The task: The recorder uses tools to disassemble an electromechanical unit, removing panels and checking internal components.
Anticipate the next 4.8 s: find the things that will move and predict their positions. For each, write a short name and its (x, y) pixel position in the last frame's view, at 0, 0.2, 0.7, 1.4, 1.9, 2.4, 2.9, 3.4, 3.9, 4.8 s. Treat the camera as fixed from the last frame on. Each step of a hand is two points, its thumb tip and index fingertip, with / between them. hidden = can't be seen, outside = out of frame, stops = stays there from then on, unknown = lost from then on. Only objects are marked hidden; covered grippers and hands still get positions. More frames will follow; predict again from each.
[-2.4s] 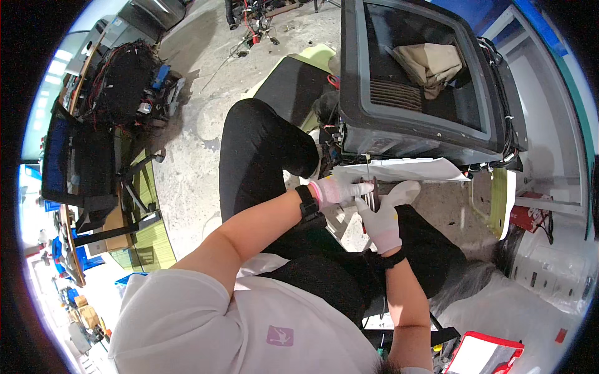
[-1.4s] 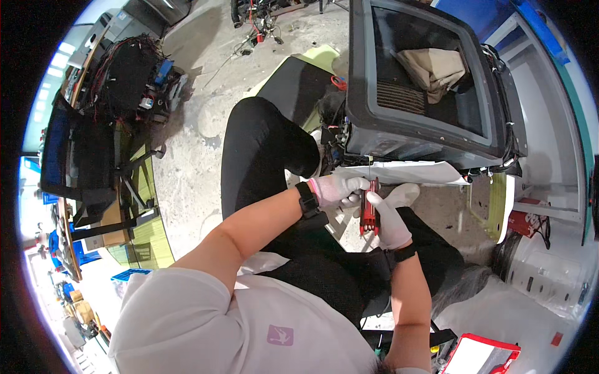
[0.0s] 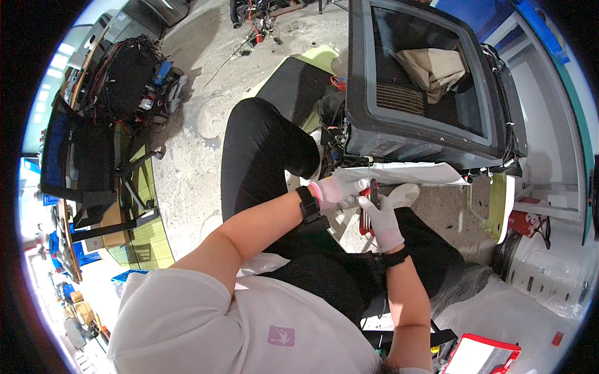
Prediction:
left hand: (368, 182)/(369, 190) (363, 173)/(363, 186) (367, 185)/(370, 193) (374, 188)/(369, 189) (366, 166)/(369, 173) (367, 158)/(371, 161) (366, 157)/(366, 161) (368, 160)/(370, 163) (367, 160)/(369, 162) (331, 154)/(332, 150)
right hand: (362, 198)/(364, 199) (363, 198)/(353, 206) (367, 196)/(363, 199) (357, 203)/(366, 202) (358, 201)/(360, 204) (358, 205)/(369, 207) (361, 214)/(372, 215) (365, 215)/(380, 216) stops

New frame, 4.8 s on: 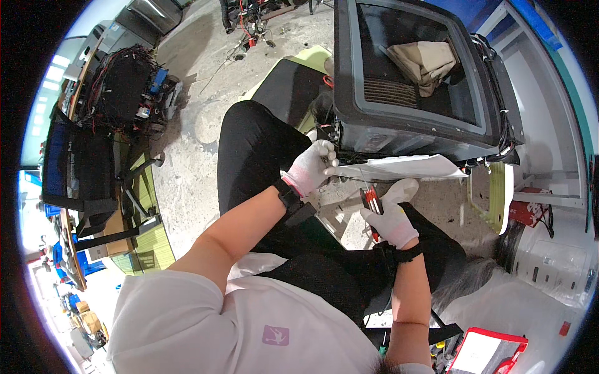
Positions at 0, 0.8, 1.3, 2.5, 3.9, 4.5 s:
red and black folding hex key set: (373, 205) (373, 206) (393, 195) hidden (454, 250) (455, 241)
left hand: (327, 152)/(328, 149) (335, 162)/(362, 151) (291, 108)/(302, 102) (313, 94)/(315, 91) outside/(279, 1) outside
right hand: (364, 212)/(377, 213) (365, 212)/(377, 215) (383, 194)/(395, 197) (426, 231)/(423, 233) (457, 243)/(450, 248) (449, 238)/(449, 241)

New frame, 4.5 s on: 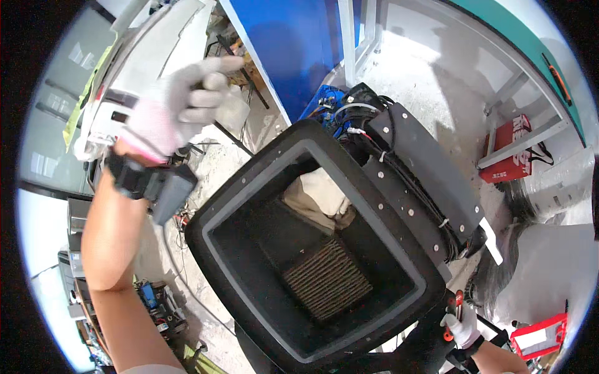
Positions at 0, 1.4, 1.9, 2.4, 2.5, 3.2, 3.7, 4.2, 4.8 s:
red and black folding hex key set: (454, 312) (423, 349) (442, 333) (491, 329) (481, 339) (491, 338) (499, 337) (420, 319) (408, 301)
left hand: (210, 66)/(233, 66) (330, 101)/(332, 108) (292, 98)/(297, 101) (153, 368)/(148, 361) outside outside (255, 342)/(252, 336) (300, 358)/(302, 349) (346, 320)/(336, 307)
right hand: (447, 317)/(449, 313) (407, 357)/(418, 350) (432, 340)/(438, 336) (480, 332)/(486, 331) (474, 345)/(480, 344) outside (500, 353)/(502, 354) (408, 328)/(409, 313) (405, 299)/(403, 293)

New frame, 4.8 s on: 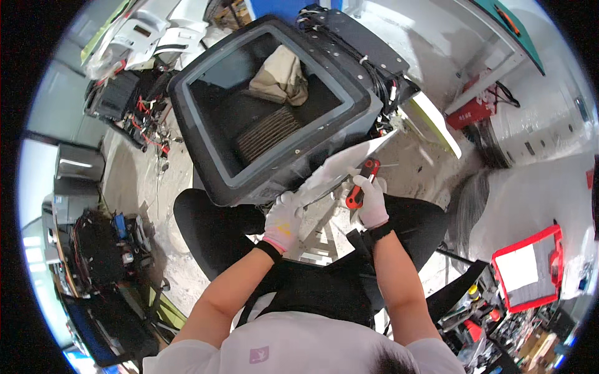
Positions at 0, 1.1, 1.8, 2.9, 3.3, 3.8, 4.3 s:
red and black folding hex key set: (362, 183) (433, 175) (513, 331) (496, 241) (443, 130) (448, 148) (481, 254)
light green and white ribbed panel: (341, 166) (357, 206) (409, 273) (262, 91) (291, 132) (274, 122) (307, 116)
left hand: (299, 209)/(289, 193) (344, 238)/(350, 222) (359, 334)/(387, 325) (261, 283)/(257, 277) (295, 244)/(300, 216) (246, 220)/(243, 196) (330, 237)/(339, 213)
right hand: (357, 178)/(356, 174) (407, 190)/(406, 182) (494, 331)/(502, 310) (455, 258)/(426, 176) (425, 147)/(399, 131) (452, 121)/(449, 117) (487, 268)/(480, 228)

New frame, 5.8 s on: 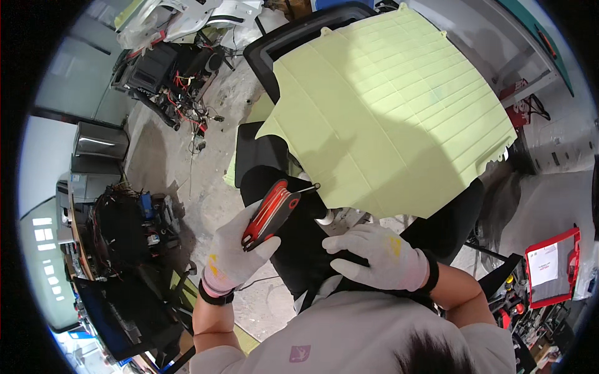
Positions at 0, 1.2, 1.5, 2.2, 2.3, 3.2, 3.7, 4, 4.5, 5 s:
red and black folding hex key set: (270, 214) (280, 192) (283, 187) (297, 176) (298, 175) (291, 173) (310, 162) (313, 156) (330, 162) (316, 122)
light green and white ribbed panel: (388, 117) (388, 117) (388, 117) (388, 117) (388, 117) (393, 100) (394, 100) (396, 98) (401, 93) (400, 88)
left hand: (275, 242)/(262, 203) (282, 223)/(273, 180) (282, 219)/(275, 174) (288, 208)/(292, 159) (288, 206)/(292, 157) (274, 194)/(283, 150) (280, 170)/(302, 141) (281, 161)/(294, 136) (309, 174)/(317, 133) (341, 161)/(334, 78)
right hand: (346, 279)/(335, 257) (354, 237)/(351, 229) (352, 242)/(351, 231) (360, 221)/(363, 208) (360, 218)/(363, 204) (362, 214)/(366, 198) (364, 213)/(365, 197) (363, 215)/(364, 193) (322, 187)/(316, 144) (325, 174)/(323, 135)

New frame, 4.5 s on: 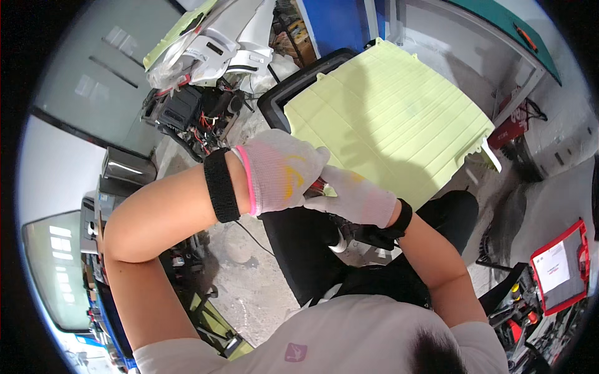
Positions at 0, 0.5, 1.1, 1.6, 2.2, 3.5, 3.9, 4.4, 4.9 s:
red and black folding hex key set: (314, 187) (302, 159) (297, 159) (291, 159) (291, 149) (295, 148) (284, 155) (284, 152) (280, 157)
left hand: (299, 196)/(304, 167) (321, 185)/(312, 127) (314, 170)/(312, 134) (309, 174)/(312, 146) (317, 155)/(305, 139) (323, 160)/(306, 143) (309, 144)/(287, 140) (298, 157)/(285, 136) (304, 152)/(269, 128)
right hand: (312, 207)/(308, 175) (315, 197)/(314, 169) (339, 212)/(332, 178) (348, 203)/(332, 182) (348, 203)/(333, 184) (348, 205)/(333, 185) (353, 200)/(338, 182) stops

